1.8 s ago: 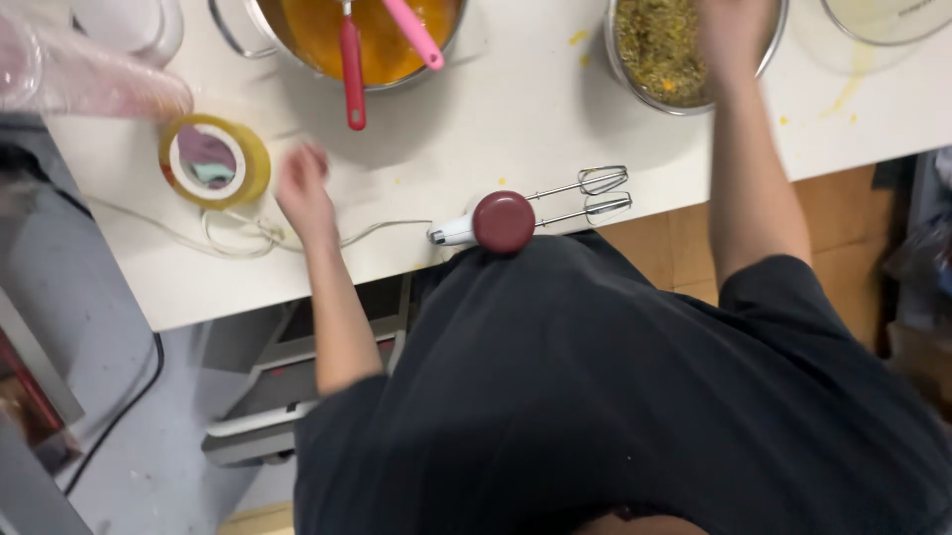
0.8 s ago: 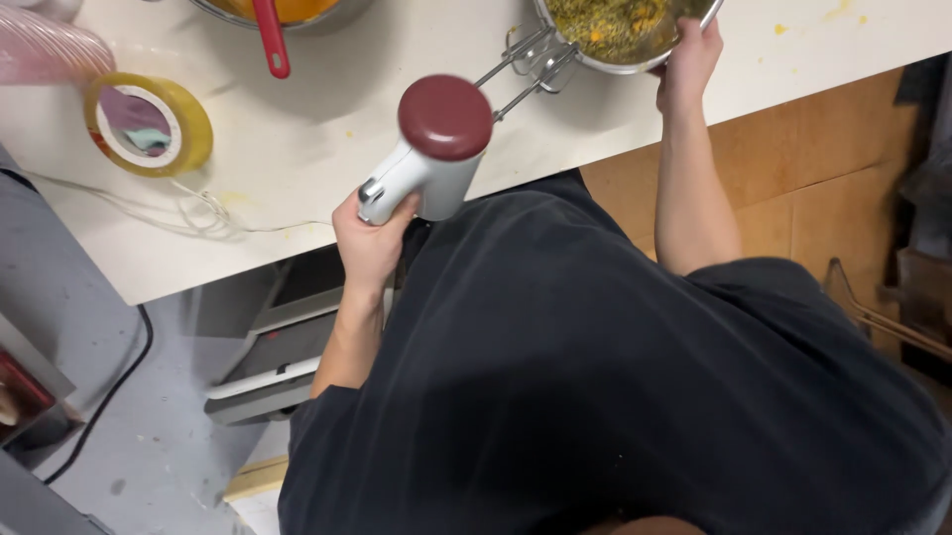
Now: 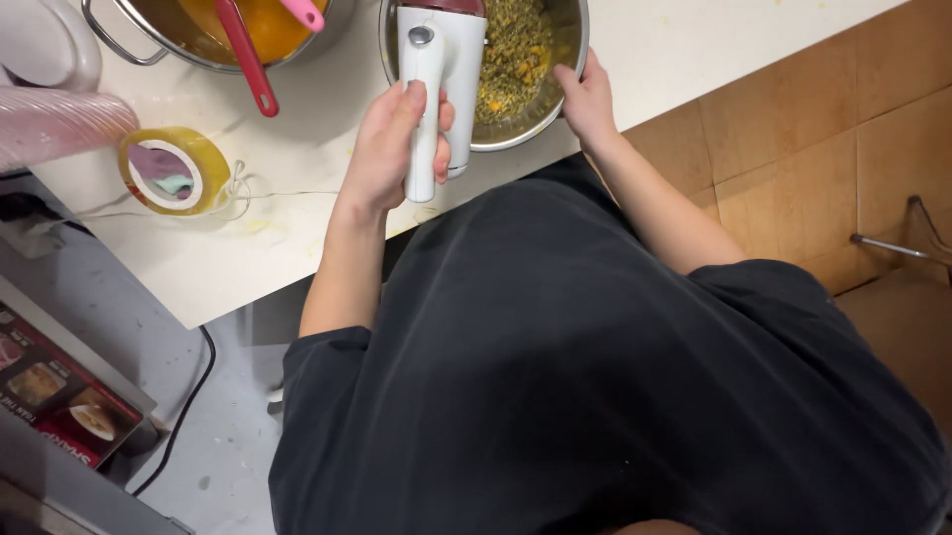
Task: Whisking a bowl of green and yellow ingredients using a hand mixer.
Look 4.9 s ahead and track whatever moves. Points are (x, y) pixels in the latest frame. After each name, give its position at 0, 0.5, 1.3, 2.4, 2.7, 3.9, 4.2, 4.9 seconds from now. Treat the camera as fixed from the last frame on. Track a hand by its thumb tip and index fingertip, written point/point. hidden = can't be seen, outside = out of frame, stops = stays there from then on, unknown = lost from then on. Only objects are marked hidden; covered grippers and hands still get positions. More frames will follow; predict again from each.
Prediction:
white and maroon hand mixer: (440, 77) (483, 65) (551, 59) (517, 71) (504, 46) (513, 51) (509, 73) (538, 42)
steel bowl of green and yellow pulp: (486, 56) (501, 49) (508, 57) (516, 64) (523, 63) (510, 62) stops
left hand: (416, 82)/(444, 96) (418, 92)/(446, 100) (445, 82)/(467, 96) (427, 86)/(454, 104) (426, 51)/(449, 68) (450, 60)/(467, 84) (428, 95)/(453, 115) (490, 48)/(500, 69)
right hand: (560, 68)/(555, 52) (551, 78)/(552, 54) (541, 87)/(564, 32) (540, 48)/outside (539, 48)/outside (540, 46)/(560, 3) stops

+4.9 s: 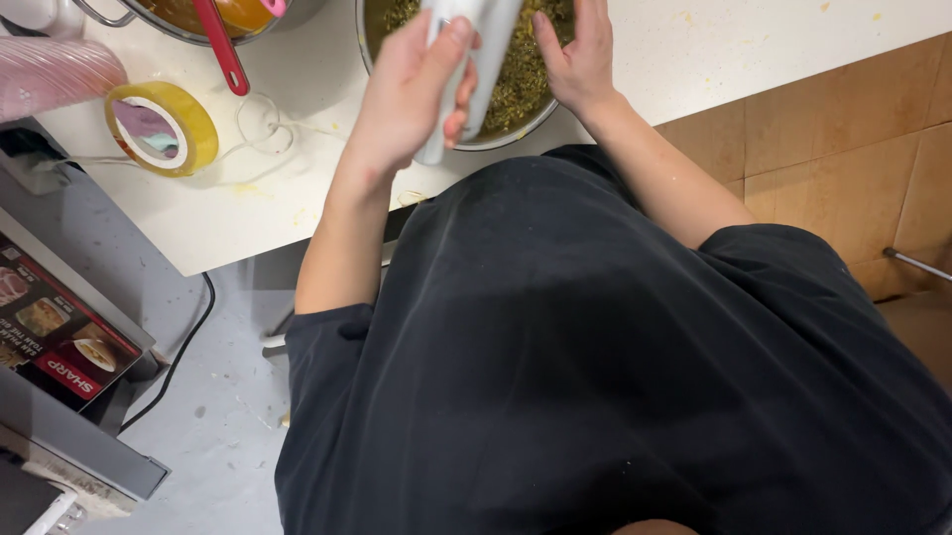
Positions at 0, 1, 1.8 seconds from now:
white and maroon hand mixer: (469, 37) (445, 107) (402, 68)
left hand: (462, 28)/(477, 50) (400, 104)/(432, 123) (367, 75)/(400, 87)

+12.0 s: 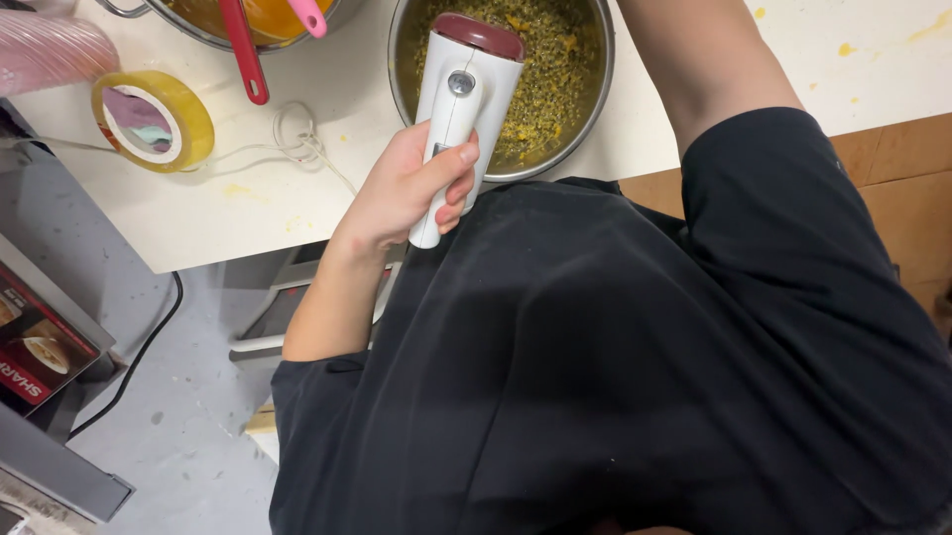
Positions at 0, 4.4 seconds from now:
white and maroon hand mixer: (463, 113) (438, 97)
left hand: (474, 149)/(474, 161) (451, 130)/(458, 133)
right hand: (570, 26)/(567, 9) outside

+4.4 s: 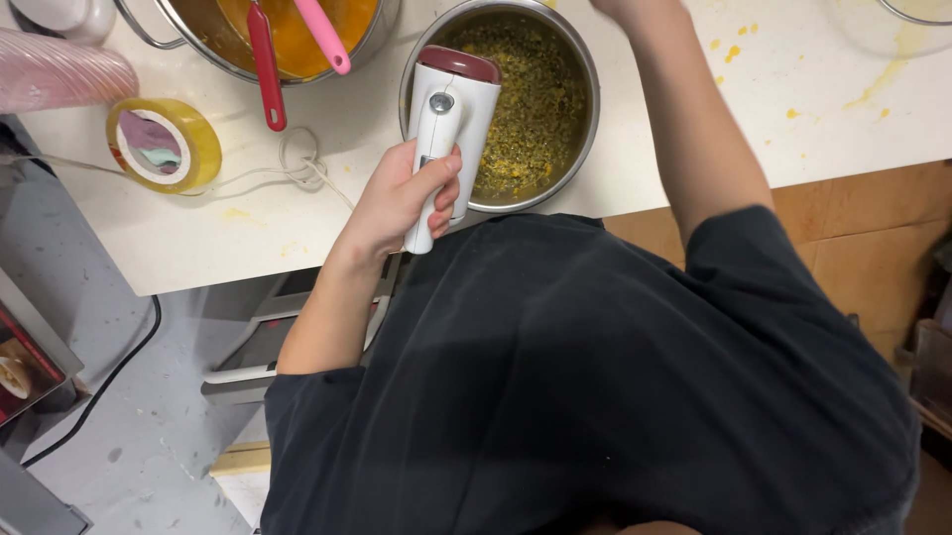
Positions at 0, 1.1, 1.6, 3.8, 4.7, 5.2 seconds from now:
white and maroon hand mixer: (448, 131) (446, 121) (448, 127) (460, 87) (431, 147) (431, 145)
steel bowl of green and yellow pulp: (498, 107) (490, 109) (487, 114) (486, 81) (469, 146) (461, 149)
left hand: (459, 160)/(463, 164) (457, 157)/(461, 161) (456, 159)/(460, 163) (467, 103)/(474, 100) (433, 114)/(442, 136) unknown
right hand: outside/(591, 7) (536, 116)/(535, 84) (523, 124)/(529, 112) (578, 49)/(570, 24) (525, 105)/(528, 82) (546, 121)/(544, 94)

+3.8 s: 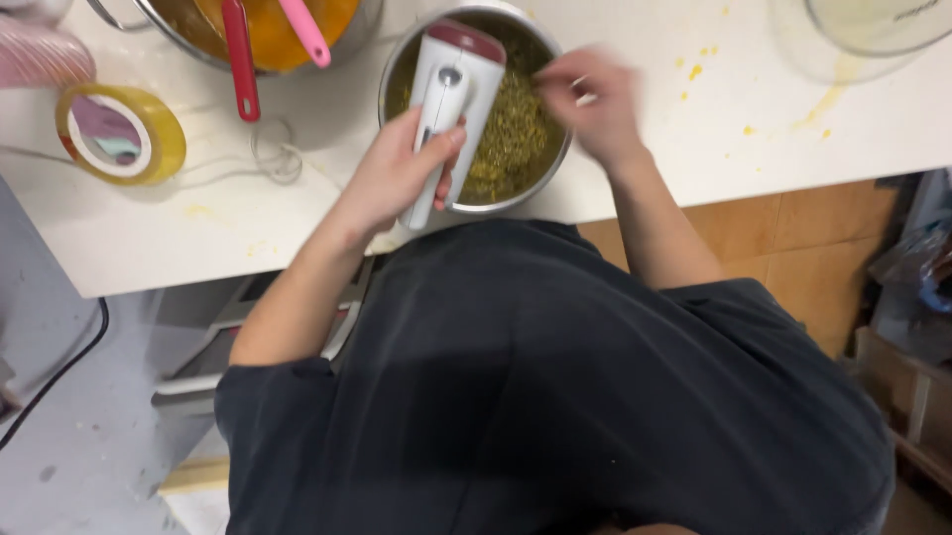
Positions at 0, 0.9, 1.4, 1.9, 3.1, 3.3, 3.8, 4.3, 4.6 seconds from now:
white and maroon hand mixer: (451, 113) (419, 168) (418, 166) (417, 165) (434, 190) (429, 200) (452, 161) (398, 178) (404, 200)
steel bowl of green and yellow pulp: (476, 108) (454, 169) (450, 172) (459, 174) (463, 182) (456, 183) (462, 185) stops
left hand: (459, 129)/(463, 126) (423, 138)/(429, 158) unknown
right hand: (555, 83)/(549, 60) (503, 131)/(507, 109) (524, 147)/(523, 122) (526, 157)/(523, 143) (514, 167)/(513, 161) (514, 167)/(512, 161) (518, 168)/(520, 152) stops

